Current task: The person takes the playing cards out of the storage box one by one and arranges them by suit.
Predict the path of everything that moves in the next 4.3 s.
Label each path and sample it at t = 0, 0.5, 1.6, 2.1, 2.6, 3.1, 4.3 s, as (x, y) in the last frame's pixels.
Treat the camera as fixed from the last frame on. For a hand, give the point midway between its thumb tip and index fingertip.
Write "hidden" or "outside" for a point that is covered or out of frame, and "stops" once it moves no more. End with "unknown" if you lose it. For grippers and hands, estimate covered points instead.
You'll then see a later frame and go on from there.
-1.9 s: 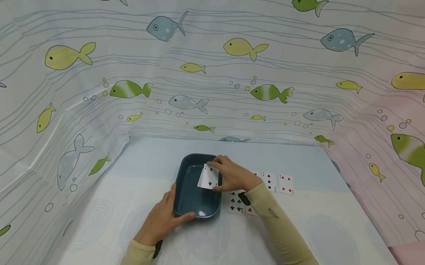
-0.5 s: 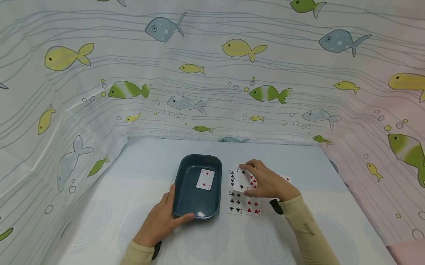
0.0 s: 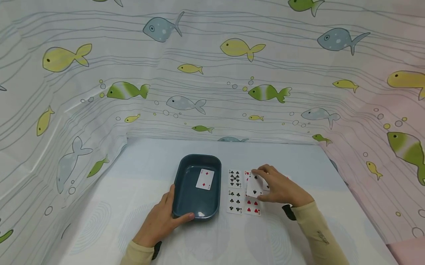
two of spades playing card: (255, 185) (264, 191) (270, 203) stops
right hand: (251, 186) (261, 194) (267, 205) (266, 203) (257, 190) (245, 182) (211, 168)

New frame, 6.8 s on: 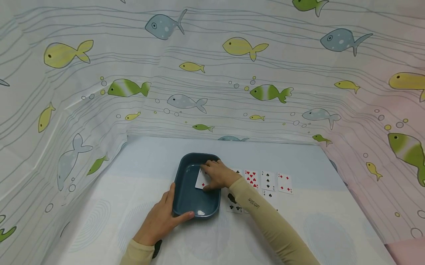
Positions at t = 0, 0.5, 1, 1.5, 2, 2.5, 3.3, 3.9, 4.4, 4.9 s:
two of diamonds playing card: (204, 179) (203, 178) (203, 178) (203, 177) (205, 173) (210, 172) (227, 174) (242, 178) (254, 180) hidden
right hand: (198, 178) (197, 178) (196, 178) (197, 177) (199, 173) (203, 172) (221, 173) (237, 178) (250, 180) unknown

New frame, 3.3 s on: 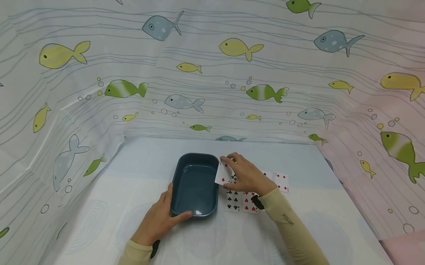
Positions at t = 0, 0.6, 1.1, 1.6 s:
two of diamonds playing card: (224, 173) (239, 177) (251, 179) hidden
right hand: (218, 173) (234, 177) (247, 179) unknown

